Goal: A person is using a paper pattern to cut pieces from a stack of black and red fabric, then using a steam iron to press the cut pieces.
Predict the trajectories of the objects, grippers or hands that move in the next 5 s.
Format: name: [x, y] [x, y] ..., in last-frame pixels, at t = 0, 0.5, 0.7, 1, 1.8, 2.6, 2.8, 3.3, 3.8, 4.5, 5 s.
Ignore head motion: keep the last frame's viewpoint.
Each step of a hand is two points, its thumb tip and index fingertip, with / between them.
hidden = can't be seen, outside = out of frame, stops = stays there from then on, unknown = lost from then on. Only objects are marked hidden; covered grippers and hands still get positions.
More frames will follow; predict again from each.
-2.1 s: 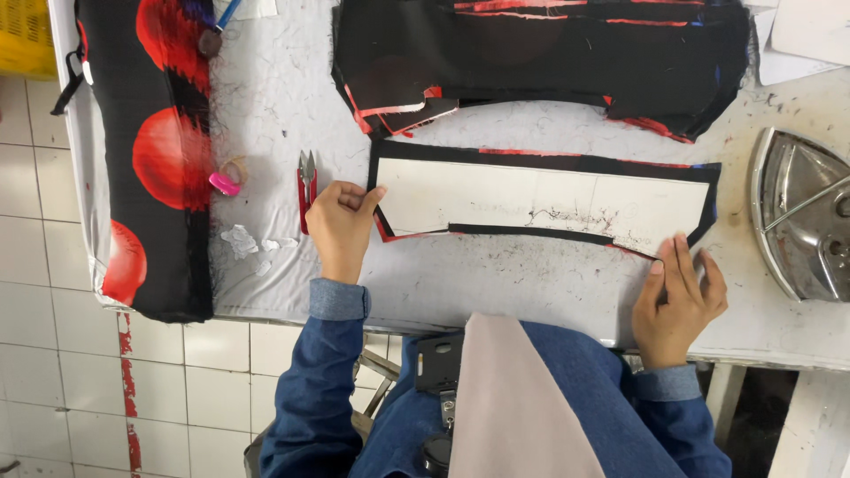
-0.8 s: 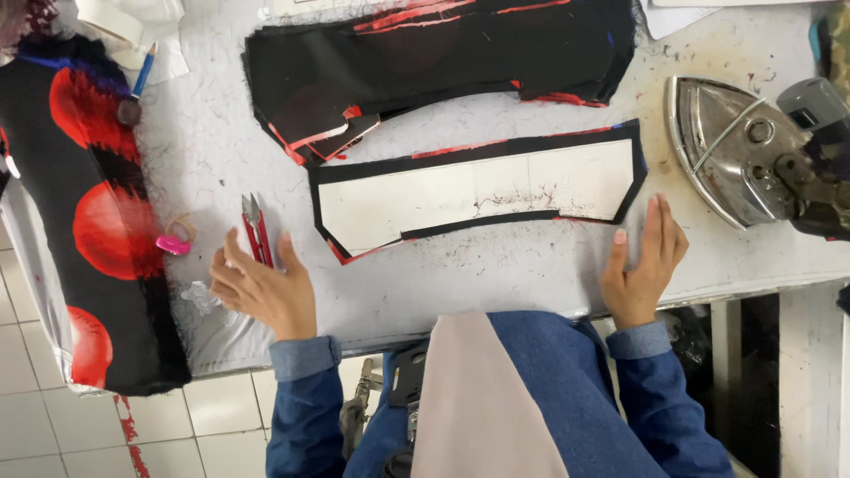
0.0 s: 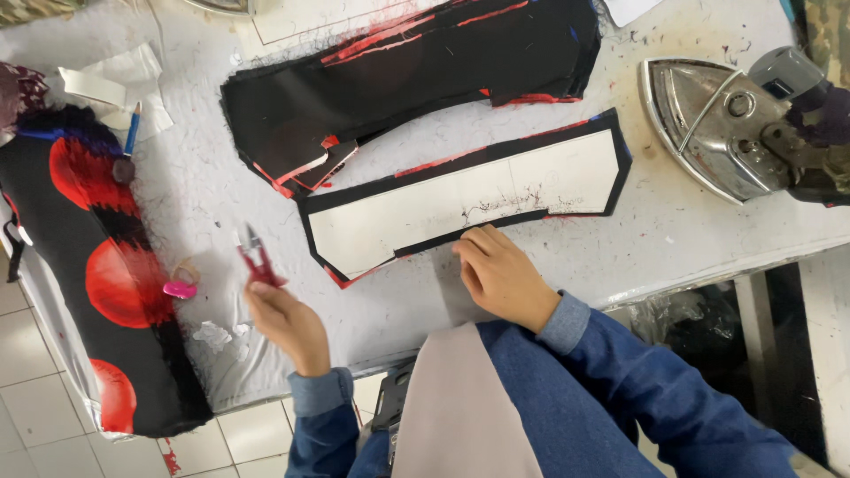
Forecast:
red thread snips: [259, 260] [609, 228] [566, 260] [545, 238] [542, 236] [558, 255] [529, 274] [402, 281] [399, 272] [401, 269] [303, 301]
left hand: [253, 284]/[276, 279] [529, 234]/[537, 212] [534, 231]/[545, 206] [535, 229]/[547, 201] [535, 227]/[549, 200] [440, 240]/[458, 217] [377, 261]/[377, 241] [374, 278]/[380, 249] [372, 276]/[375, 249] [373, 279]/[377, 252] [232, 279]/[240, 260]
right hand: [469, 260]/[458, 256] [609, 220]/[575, 236] [583, 236]/[550, 263] [556, 226]/[537, 257] [550, 222]/[538, 254] [566, 243]/[537, 263] [534, 253]/[510, 264] [403, 273]/[397, 310] [398, 268]/[396, 306] [402, 264]/[400, 300] [346, 309]/[342, 276]

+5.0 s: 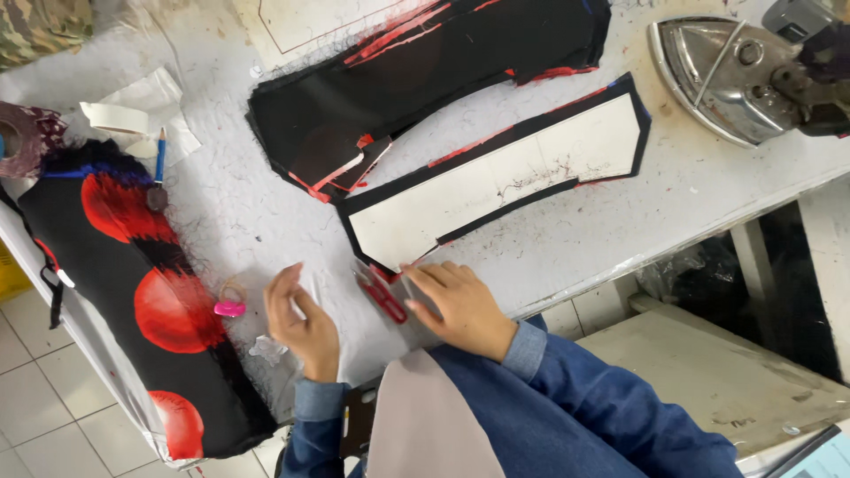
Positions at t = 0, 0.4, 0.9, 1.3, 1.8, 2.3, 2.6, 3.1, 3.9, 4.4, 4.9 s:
black and red fabric piece: [495, 177] [495, 177] [489, 175] [485, 182] [483, 184] [486, 183] [487, 181] [478, 182] stops
steam iron: [750, 80] [750, 80] [750, 80] [757, 80] [643, 190] [632, 179] [634, 187] [574, 202] [556, 217] [546, 210] [482, 230]
left hand: [291, 287]/[298, 267] [433, 244]/[447, 222] [552, 186]/[542, 188] [547, 183]/[541, 192] [521, 170]/[524, 177] [492, 210]/[490, 214] [491, 208]/[491, 213] [460, 239]/[452, 232] [435, 231]/[439, 226] [429, 238]/[427, 236] [366, 264]/[368, 249]
right hand: [411, 299]/[401, 268] [584, 188]/[582, 185] [601, 158]/[597, 151] [759, 38]/[769, 45] [622, 220]/[621, 185] [617, 202]/[617, 173] [635, 219]/[624, 195] [547, 239]/[550, 206] [529, 260]/[525, 229] [520, 251]/[521, 217] [454, 279]/[458, 242]

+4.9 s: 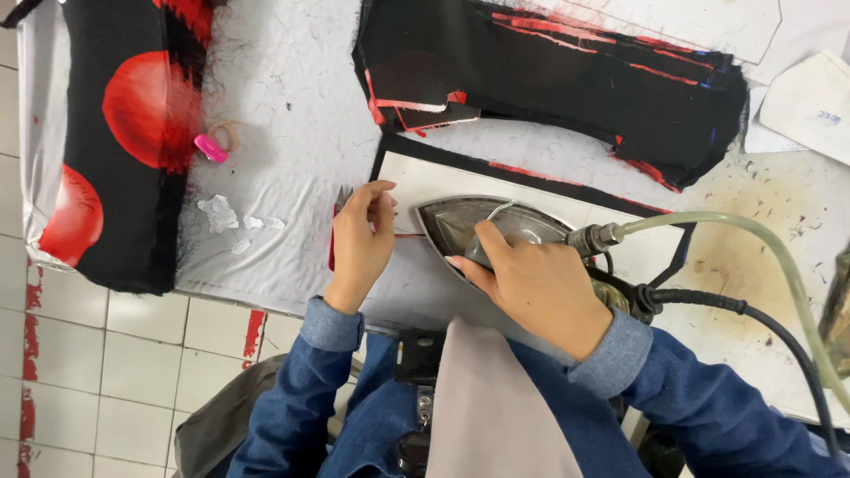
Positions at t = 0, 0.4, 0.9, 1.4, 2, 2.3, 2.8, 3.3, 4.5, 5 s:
white paper pattern: [529, 204] [529, 204] [529, 204] [544, 230] outside stops
black and red fabric piece: [529, 200] [529, 200] [529, 200] [529, 200] [537, 208] [562, 80] [548, 73] stops
black and red fabric piece: [130, 113] [130, 113] [130, 113] [130, 113] [130, 113] [130, 113] [130, 113] [130, 113] [132, 128] [266, 254]
steam iron: [511, 247] [600, 283] [713, 281] stops
small white sticker: hidden hidden outside outside outside outside outside outside outside [267, 227]
left hand: [383, 200]/[393, 188] [461, 225]/[408, 178] [405, 213]/[403, 178] [381, 231]/[368, 193] [401, 215]/[398, 200] [368, 94]/[366, 59] [253, 159]/[252, 142] [117, 285]/[102, 267] [98, 286]/[101, 293] [197, 267]/[207, 256]
right hand: [461, 271]/[488, 242] [563, 298]/[589, 281] [790, 243]/[802, 216] [592, 229]/[591, 218] [601, 237]/[617, 222] [668, 129]/[684, 114] [614, 161]/[638, 122] [197, 176]/[147, 152] [73, 143]/[98, 140] [256, 276]/[247, 255]

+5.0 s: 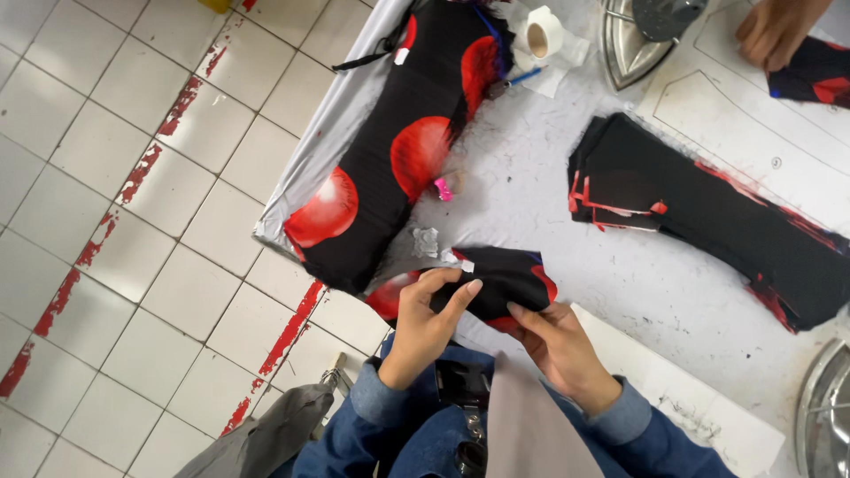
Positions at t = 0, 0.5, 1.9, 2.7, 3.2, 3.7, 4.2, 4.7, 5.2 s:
black and red fabric piece: [481, 288] [469, 321] [498, 364] [494, 363] [421, 344] [387, 377] [555, 430] [629, 375] [745, 366]
small white sticker: [467, 266] [528, 328] [525, 336] [520, 349] [470, 269] [468, 265] stops
left hand: [475, 285]/[467, 278] [527, 342]/[530, 343] [522, 353]/[531, 343] [515, 366]/[523, 352] [414, 388]/[417, 384] [384, 391]/[401, 373] [558, 419]/[569, 416] [602, 347]/[593, 335] [604, 308]/[615, 308]
right hand: [514, 306]/[497, 287] [535, 331]/[528, 324] [527, 332]/[520, 342] [528, 349]/[519, 350] [477, 274]/[475, 279] [431, 283]/[433, 290] [583, 455]/[582, 448] [698, 402]/[710, 400] outside

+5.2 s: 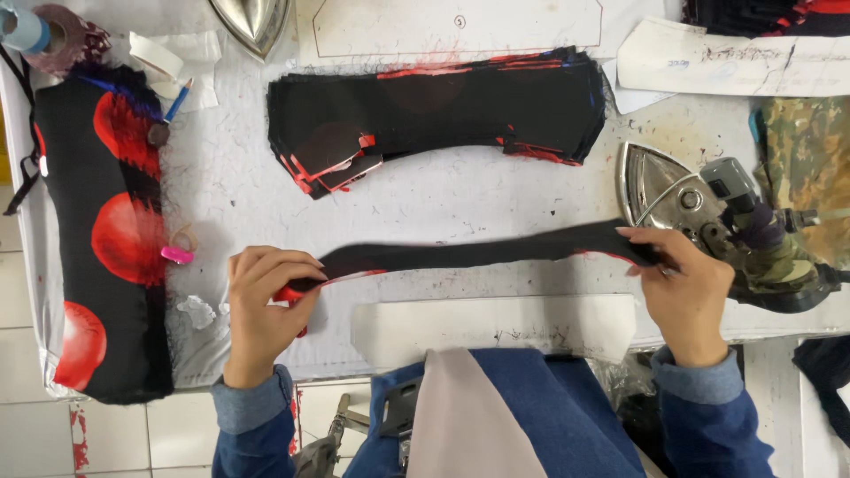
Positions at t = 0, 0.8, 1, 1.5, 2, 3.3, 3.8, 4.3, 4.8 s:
white paper pattern: [494, 327] [494, 327] [494, 327] [494, 327] [494, 327] [470, 232] [470, 233] [467, 236] [464, 238]
black and red fabric piece: [478, 252] [476, 240] [476, 240] [469, 237] stops
left hand: [327, 281]/[323, 280] [355, 230]/[335, 235] [342, 229]/[335, 235] [338, 224]/[323, 232] [336, 266]/[322, 259] [362, 236]/[342, 242] [360, 234]/[344, 239] [359, 240]/[337, 249] [361, 245]/[322, 262]
right hand: [646, 257]/[627, 241] [606, 226]/[617, 239] [611, 234]/[620, 245] [608, 234]/[616, 246] [591, 328]/[646, 298] [576, 232]/[602, 228] stops

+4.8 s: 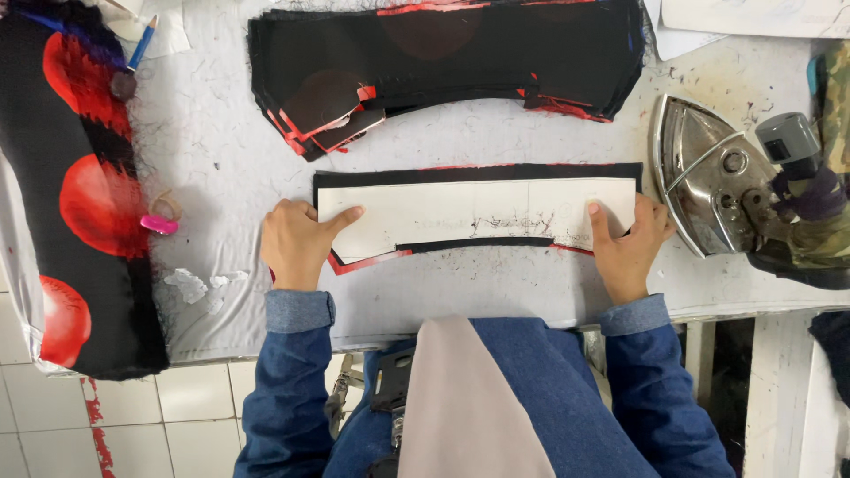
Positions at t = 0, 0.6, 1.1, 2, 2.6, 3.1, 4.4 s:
red thread snips: hidden hidden hidden hidden [258, 296] [491, 283] [589, 259]
left hand: [360, 218]/[318, 236] [367, 222]/[319, 236] [367, 221]/[320, 233] [364, 220]/[316, 227] [269, 286]/[247, 275] [438, 266]/[447, 275] [478, 233]/[485, 207]
right hand: [589, 204]/[619, 201] [593, 204]/[626, 202] [600, 229]/[645, 215] [601, 243]/[608, 229] [617, 268]/[627, 246] [488, 277]/[467, 269] [594, 269]/[602, 237]

